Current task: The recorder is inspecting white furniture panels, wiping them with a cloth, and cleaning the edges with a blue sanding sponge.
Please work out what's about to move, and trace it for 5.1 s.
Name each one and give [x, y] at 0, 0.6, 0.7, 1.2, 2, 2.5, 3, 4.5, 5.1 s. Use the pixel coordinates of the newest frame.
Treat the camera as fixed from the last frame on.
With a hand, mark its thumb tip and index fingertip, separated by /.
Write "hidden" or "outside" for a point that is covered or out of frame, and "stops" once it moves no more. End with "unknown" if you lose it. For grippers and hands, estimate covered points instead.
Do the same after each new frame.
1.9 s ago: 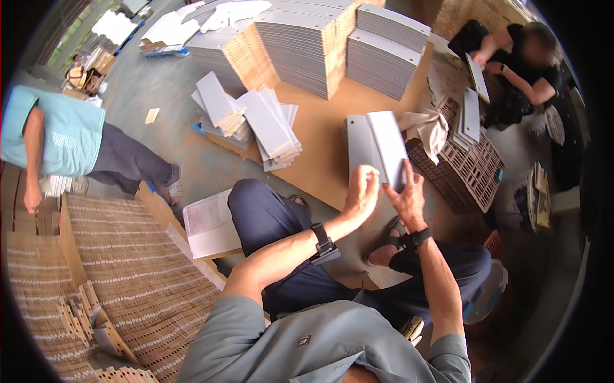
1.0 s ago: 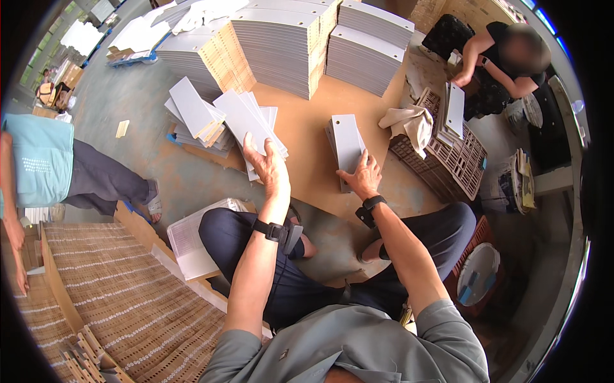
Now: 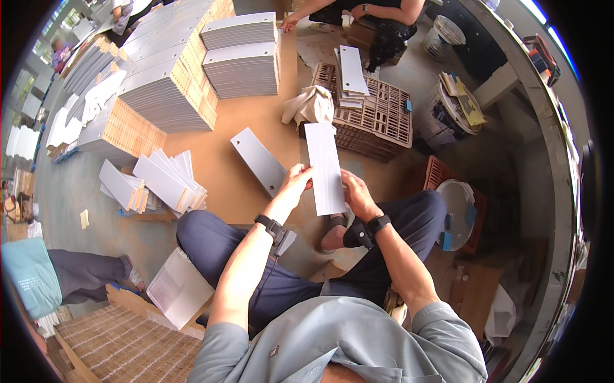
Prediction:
light grey furniture panel: [325, 169] [377, 135] [381, 140] [298, 134] [149, 187] [150, 184] [150, 184] [150, 184] hidden
light grey furniture panel: [260, 162] [260, 162] [260, 162] [260, 162] [260, 162] [282, 145] [353, 144] [265, 143] [164, 177]
left hand: [316, 169]/[315, 170] [330, 179]/[319, 167] [329, 185]/[320, 175] [277, 170]/[270, 166] [165, 197]/[162, 195] [223, 170]/[204, 165] [343, 171]/[340, 168] [253, 175]/[247, 170] [165, 201]/[160, 201]
right hand: [341, 176]/[337, 172] [360, 163]/[384, 143] [365, 160]/[388, 142] [309, 168]/[317, 135] [249, 181]/[255, 148] [292, 175]/[299, 152] [367, 167]/[351, 163] [279, 176]/[286, 143] [238, 179]/[244, 148]

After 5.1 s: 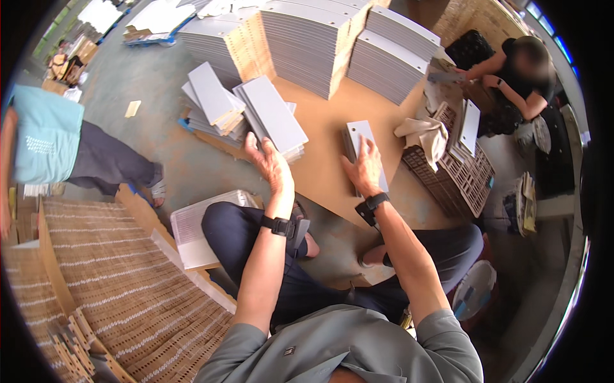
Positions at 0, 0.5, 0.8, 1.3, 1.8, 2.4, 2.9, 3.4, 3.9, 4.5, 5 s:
light grey furniture panel: [366, 153] [387, 153] [427, 188] [465, 192] [469, 197] [320, 120] [276, 116] stops
light grey furniture panel: hidden [374, 161] [374, 161] [374, 161] [374, 161] [374, 161] [374, 161] [367, 151] [449, 180] [449, 196] [468, 193]
left hand: [267, 140]/[256, 135] [349, 146]/[343, 142] [415, 185]/[413, 193] [440, 202]/[436, 191] [428, 209]/[426, 200] [371, 162]/[362, 143] [350, 155]/[338, 134] [359, 161]/[354, 147] [395, 185]/[392, 173] [422, 215]/[414, 205] [421, 229]/[423, 220]
right hand: [342, 161]/[364, 137] [383, 183]/[394, 173] [430, 214]/[409, 208] [428, 217]/[455, 209] [449, 213]/[470, 212] [356, 164]/[368, 143] [350, 156]/[367, 139] [361, 183]/[380, 161] [442, 201]/[429, 185] [436, 213]/[429, 207] [436, 210]/[460, 212]

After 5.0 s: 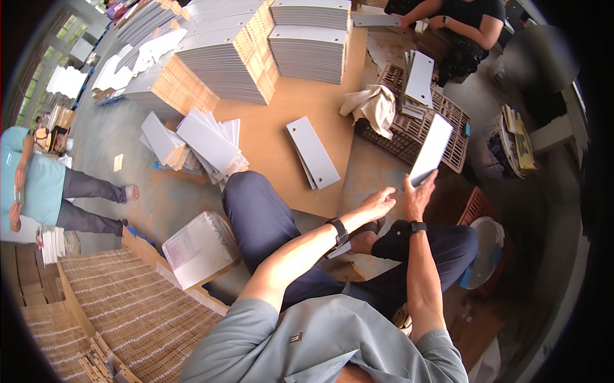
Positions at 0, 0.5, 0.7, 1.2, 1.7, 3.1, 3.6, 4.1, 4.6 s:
light grey furniture panel: [431, 149] [420, 143] [331, 132] [206, 136] [206, 136] [206, 136] [206, 136] hidden hidden
light grey furniture panel: [314, 152] [314, 152] [314, 152] [314, 152] [318, 147] [444, 150] [291, 127] [209, 133] [209, 133]
left hand: [394, 203]/[396, 193] [378, 209]/[381, 205] [355, 207]/[354, 202] [318, 189]/[314, 188] [330, 190]/[324, 186] [375, 189]/[370, 179] [356, 195]/[352, 186] [339, 195]/[337, 193] [314, 191]/[308, 188]
right hand: [407, 178]/[437, 172] [403, 171]/[433, 163] [344, 175]/[366, 139] [248, 146]/[260, 116] [331, 180]/[344, 152] [419, 178]/[448, 170] [316, 172]/[328, 131] [256, 146]/[269, 116] [323, 183]/[339, 156]

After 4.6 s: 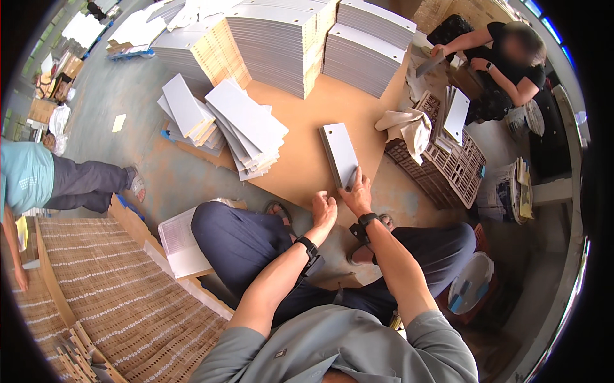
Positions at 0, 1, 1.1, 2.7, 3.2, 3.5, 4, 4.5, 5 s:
light grey furniture panel: [342, 155] [458, 185] [458, 188] [246, 117] [246, 117] [246, 117] [246, 117] [246, 117] hidden
light grey furniture panel: hidden [354, 162] [354, 162] [335, 151] [388, 177] [424, 183] [452, 195] [331, 132] [247, 119]
left hand: [331, 197]/[324, 193] [409, 206]/[404, 194] [407, 207]/[402, 195] [328, 200]/[323, 195] [369, 181]/[368, 183] [401, 203]/[399, 195] [389, 215]/[386, 203] [377, 223]/[374, 209] [350, 211]/[348, 209]
right hand: [341, 191]/[362, 168] [423, 208]/[452, 207] [424, 209]/[452, 208] [337, 194]/[359, 171] [386, 210]/[392, 194] [397, 213]/[430, 204] [427, 209]/[453, 211] [344, 182]/[367, 144] [322, 154]/[341, 133]

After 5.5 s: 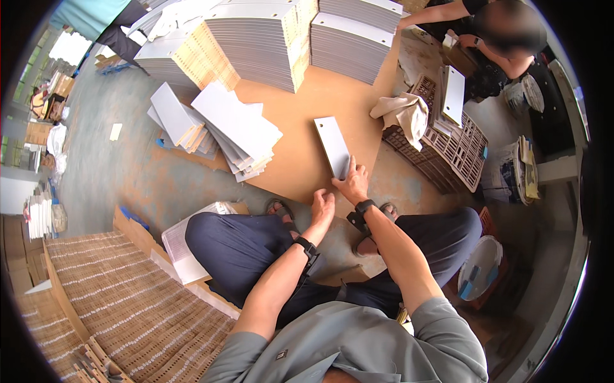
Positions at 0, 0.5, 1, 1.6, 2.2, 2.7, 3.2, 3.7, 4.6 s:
light grey furniture panel: [334, 147] [396, 179] [458, 167] [438, 155] [334, 155] [343, 147] [341, 164] [372, 193] [334, 142]
off-white wiping cloth: [403, 115] [403, 115] [403, 115] [403, 115] [403, 115] [399, 115] [378, 173] [424, 121] [364, 247]
left hand: [332, 193]/[326, 190] [387, 177]/[385, 175] [408, 194]/[403, 182] [384, 195]/[380, 188] [315, 134]/[351, 149] [322, 127]/[360, 137] [328, 143]/[351, 145] [358, 176]/[393, 198] [326, 130]/[361, 133]
right hand: [337, 183]/[357, 158] [400, 208]/[398, 195] [432, 191]/[461, 184] [423, 183]/[433, 169] [373, 160]/[358, 158] [409, 120]/[417, 101] [387, 170]/[387, 152] [437, 92]/[442, 89] [358, 258]/[352, 253]

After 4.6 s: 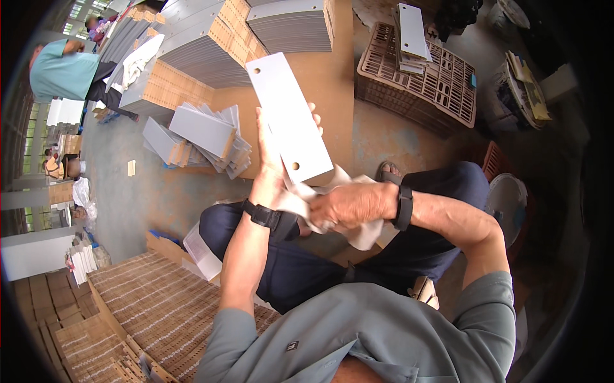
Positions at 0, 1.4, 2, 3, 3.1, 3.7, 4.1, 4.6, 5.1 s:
light grey furniture panel: [289, 118] [307, 132] [337, 155] [275, 130] [274, 131] [237, 157] [180, 195] [146, 351] outside
off-white wiping cloth: [341, 211] [361, 72] [371, 79] [369, 195] [372, 189] [347, 135] [323, 137] [286, 162] [269, 188]
left hand: [259, 111]/[301, 102] [282, 118]/[305, 109] [306, 134]/[353, 138] [242, 115]/[282, 99] [241, 119]/[283, 102] [197, 154]/[243, 120] [144, 202]/[172, 147] [122, 373]/[118, 318] outside
right hand: [334, 223]/[325, 219] [367, 49]/[369, 37] [361, 38]/[363, 31] [348, 199]/[342, 195] [351, 181]/[345, 178] [337, 115]/[337, 106] [305, 112]/[307, 107] [265, 146]/[258, 141] [249, 180]/[240, 175]

